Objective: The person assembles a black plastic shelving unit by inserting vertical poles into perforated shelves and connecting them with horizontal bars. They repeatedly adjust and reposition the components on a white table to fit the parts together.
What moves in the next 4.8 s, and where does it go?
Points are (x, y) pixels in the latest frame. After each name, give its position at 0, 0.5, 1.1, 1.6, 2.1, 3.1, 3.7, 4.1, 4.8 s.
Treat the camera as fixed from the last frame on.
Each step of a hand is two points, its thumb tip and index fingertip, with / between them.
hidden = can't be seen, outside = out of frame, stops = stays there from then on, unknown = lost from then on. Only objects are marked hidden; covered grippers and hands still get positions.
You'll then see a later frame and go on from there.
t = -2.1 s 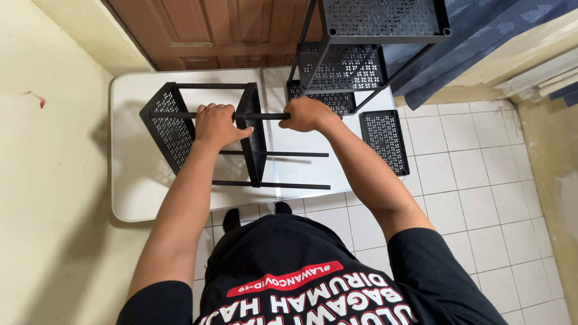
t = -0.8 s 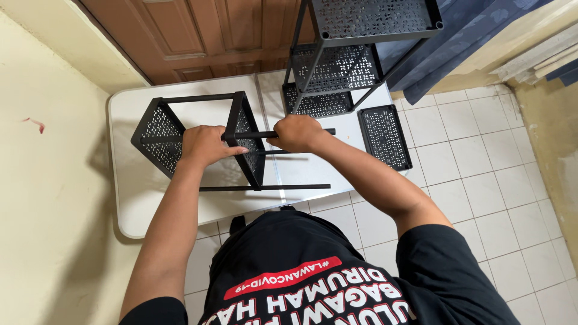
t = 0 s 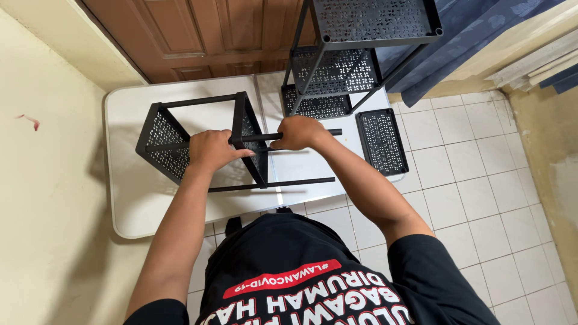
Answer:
black two-tier plastic rack: (208, 145) (206, 143) (207, 142) (211, 145) (207, 142) (227, 134) (216, 136) (219, 135) (208, 138)
black plastic pole: (289, 135) (289, 138) (290, 141) (293, 146) (312, 143) (338, 123) (291, 102) (288, 102) (289, 118)
left hand: (254, 158)/(227, 149) (251, 160)/(224, 152) (251, 160)/(224, 155) (256, 165)/(234, 159) (249, 157)/(224, 155) (199, 151)/(190, 146) (188, 156)/(164, 138) (187, 154)/(162, 136) (235, 159)/(232, 156)
right hand: (273, 147)/(287, 143) (277, 136)/(284, 137) (279, 149)/(288, 147) (276, 157)/(291, 159) (296, 141)/(303, 140) (320, 133)/(322, 139) (272, 115)/(281, 123) (267, 114)/(277, 124) (270, 130)/(279, 124)

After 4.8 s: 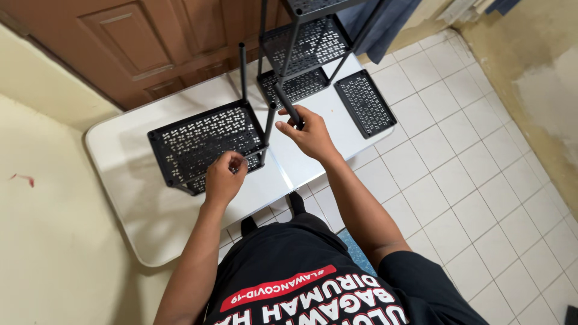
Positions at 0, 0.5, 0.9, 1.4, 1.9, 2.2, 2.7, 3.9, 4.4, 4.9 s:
black plastic pole: (289, 107) (327, 116) (355, 133) (358, 123) (364, 119) (370, 122) (413, 110) (384, 100) (370, 104) (368, 104)
left hand: (246, 162)/(242, 161) (295, 161)/(291, 159) (339, 130)/(327, 112) (329, 104)/(328, 104) (324, 116)/(322, 119) (332, 126)/(330, 128) (325, 113)/(320, 113) (351, 111)/(348, 110) (370, 99)/(367, 91) (369, 105)/(367, 98)
right hand: (276, 124)/(281, 116) (326, 124)/(319, 119) (353, 139)/(347, 131) (380, 135)/(376, 127) (398, 111)/(390, 110) (384, 116)/(378, 113) (410, 110)/(409, 108) (380, 102)/(385, 100) (368, 107)/(370, 102) (370, 108)/(371, 103)

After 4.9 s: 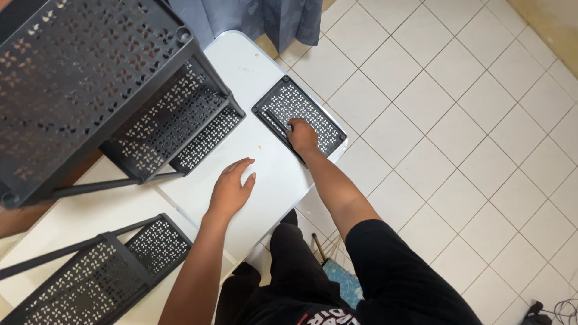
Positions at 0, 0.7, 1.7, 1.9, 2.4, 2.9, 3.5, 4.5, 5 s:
black plastic pole: (284, 128) (274, 139) stops
left hand: (253, 175)/(252, 161) (218, 217)/(213, 199) outside outside outside (128, 292)/(95, 272) (125, 280)/(117, 249) (120, 279)/(113, 251) (120, 284)/(113, 252)
right hand: (288, 132)/(289, 123) (272, 180)/(270, 173) (148, 266)/(143, 261) (136, 284)/(120, 267) (103, 290)/(95, 279) (96, 267)/(122, 276) (103, 259)/(129, 262) (80, 292)/(108, 284) (63, 306)/(78, 302)

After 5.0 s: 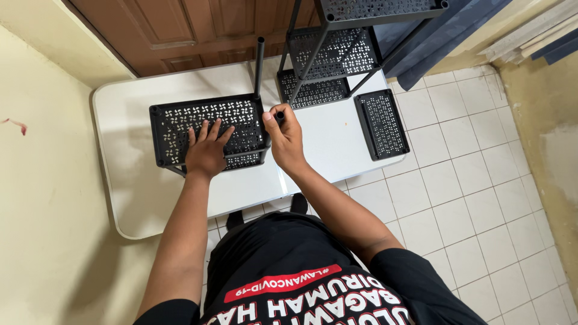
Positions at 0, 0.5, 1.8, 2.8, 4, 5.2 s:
left hand: (216, 156)/(232, 128) (218, 158)/(233, 130) (242, 161)/(236, 139) stops
right hand: (267, 114)/(269, 121) (267, 117)/(287, 122) (274, 103)/(275, 122) (275, 107)/(276, 124) (266, 106)/(275, 125) (265, 117)/(282, 124)

